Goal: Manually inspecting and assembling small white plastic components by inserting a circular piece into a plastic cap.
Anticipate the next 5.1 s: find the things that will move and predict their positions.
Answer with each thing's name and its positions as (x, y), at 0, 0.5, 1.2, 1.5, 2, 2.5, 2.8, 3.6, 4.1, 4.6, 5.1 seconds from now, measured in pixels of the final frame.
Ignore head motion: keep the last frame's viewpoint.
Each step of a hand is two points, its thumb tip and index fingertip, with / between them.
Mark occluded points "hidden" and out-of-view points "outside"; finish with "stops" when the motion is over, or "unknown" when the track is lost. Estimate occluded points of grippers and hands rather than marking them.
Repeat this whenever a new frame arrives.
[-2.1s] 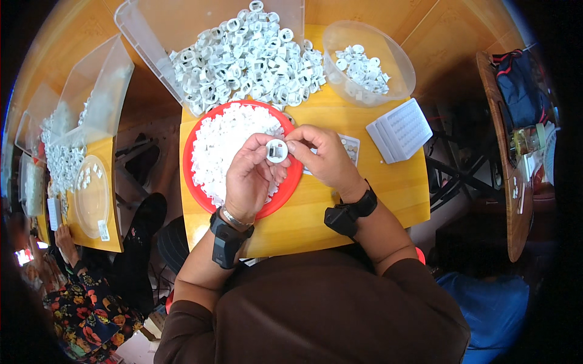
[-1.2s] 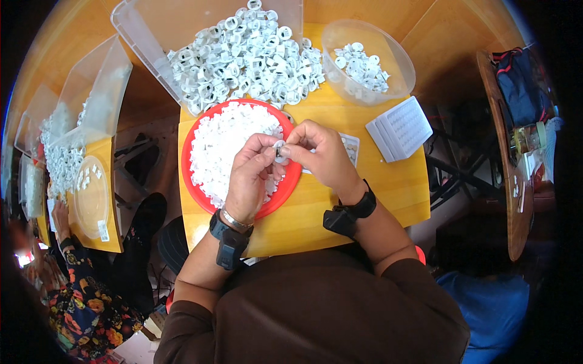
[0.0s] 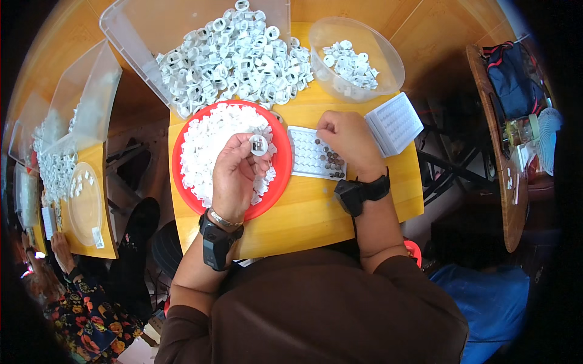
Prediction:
round white plastic cap: (259, 145) (261, 146) (267, 149) (267, 149) (268, 150) (273, 152) (272, 150) (268, 149) (272, 151) (255, 143) (232, 135)
silver button cell: (317, 141) (302, 142) (274, 145) (271, 145) (268, 147) (271, 152) (270, 151) (267, 149) (271, 150) (255, 142) (231, 134)
left hand: (246, 142)/(256, 139) (248, 142)/(258, 140) (255, 144)/(264, 144) (257, 145)/(264, 143) (258, 147)/(263, 143) (263, 149)/(271, 143) (265, 149)/(273, 143) (257, 146)/(270, 142) (264, 149)/(272, 145) (243, 140)/(251, 139) (214, 135)/(225, 130)
right hand: (323, 136)/(324, 136) (321, 141)/(322, 140) (283, 145)/(285, 143) (281, 147)/(280, 144) (275, 150)/(277, 144) (277, 153)/(279, 148) (276, 153)/(279, 147) (276, 148)/(277, 142) (275, 148)/(276, 142) (296, 124)/(298, 120) (271, 178)/(270, 169)

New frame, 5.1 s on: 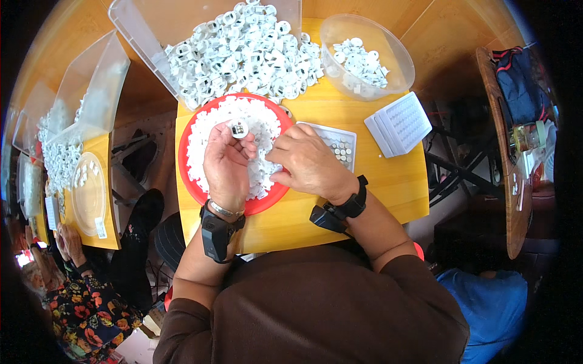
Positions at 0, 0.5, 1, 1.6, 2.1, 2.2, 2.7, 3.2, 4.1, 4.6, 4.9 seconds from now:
round white plastic cap: (239, 128) (239, 129) (260, 136) (272, 143) (274, 145) (275, 146) (275, 143) (275, 140) (272, 145) (271, 144) (273, 139)
small white plastic insert: hidden (269, 153) (283, 131) (274, 138) (274, 142) (274, 142) (276, 140) hidden hidden hidden hidden
silver button cell: (238, 127) (238, 128) (260, 135) hidden hidden hidden hidden hidden hidden hidden hidden
left hand: (221, 128)/(232, 123) (223, 128)/(234, 124) (245, 132)/(257, 131) (260, 136)/(272, 134) (262, 137)/(274, 135) (263, 138)/(274, 135) (264, 138)/(277, 131) (270, 146)/(279, 129) (270, 147)/(279, 131) (268, 147)/(278, 131) (262, 146)/(271, 127)
right hand: (277, 173)/(277, 164) (272, 155)/(271, 150) (286, 128)/(280, 122) (286, 140)/(281, 134) (287, 142)/(281, 139) (288, 143)/(281, 139) (280, 144)/(282, 135) (280, 143)/(288, 136) (276, 144)/(287, 142) (277, 143)/(287, 141) (283, 139)/(281, 132)

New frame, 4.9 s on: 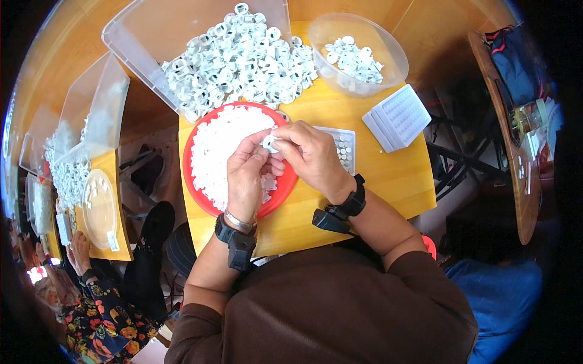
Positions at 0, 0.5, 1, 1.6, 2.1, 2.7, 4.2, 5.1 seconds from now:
round white plastic cap: (271, 144) (269, 143) (271, 143) (274, 148) (271, 147) (271, 147) (297, 253) (290, 291)
left hand: (262, 152)/(270, 132) (264, 155)/(269, 129) (267, 150)/(274, 134) (267, 152)/(277, 141) (267, 152)/(276, 140) (262, 149)/(272, 143) (277, 255)/(290, 239) (272, 289)/(283, 279)
right hand: (281, 143)/(279, 136) (283, 143)/(277, 139) (278, 146)/(281, 142) (281, 151)/(285, 147) (279, 149)/(285, 146) (275, 153)/(280, 147) (315, 251)/(307, 246) (304, 288)/(300, 292)

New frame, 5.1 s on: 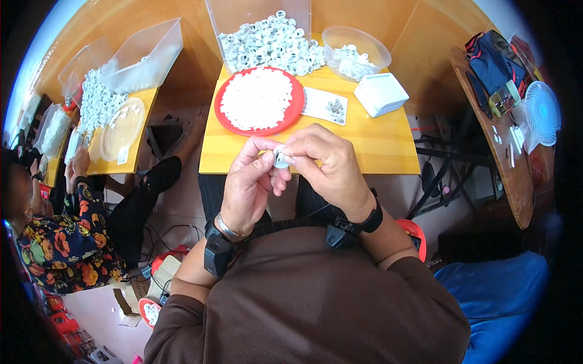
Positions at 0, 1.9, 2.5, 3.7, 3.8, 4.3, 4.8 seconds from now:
round white plastic cap: (281, 157) (298, 147) (299, 147) (298, 151) (299, 153) (296, 149) (298, 154)
left hand: (267, 151)/(278, 147) (288, 149)/(297, 141) (289, 149)/(299, 141) (288, 155)/(297, 144) (288, 158)/(298, 145) (287, 159)/(295, 141) (291, 165)/(296, 145)
right hand: (294, 155)/(291, 152) (301, 149)/(307, 147) (303, 150)/(307, 146) (299, 155)/(304, 149) (300, 154)/(305, 150) (304, 146)/(304, 142) (302, 156)/(306, 148)

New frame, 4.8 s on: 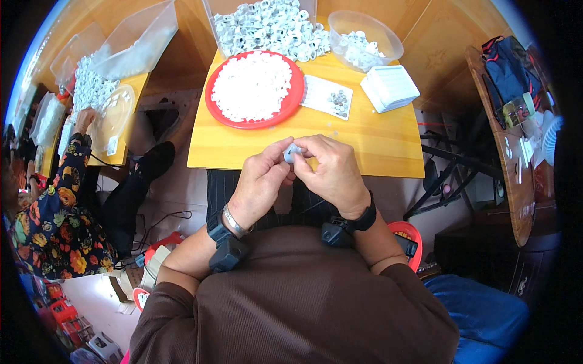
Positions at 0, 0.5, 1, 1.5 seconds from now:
round white plastic cap: (292, 153) (292, 155) (289, 153) (276, 160)
left hand: (284, 164)/(291, 141) (283, 168)/(292, 147) (283, 154)/(292, 151) (269, 163)/(278, 158)
right hand: (297, 156)/(301, 147) (297, 158)/(302, 151) (298, 157)/(298, 151) (283, 165)/(284, 158)

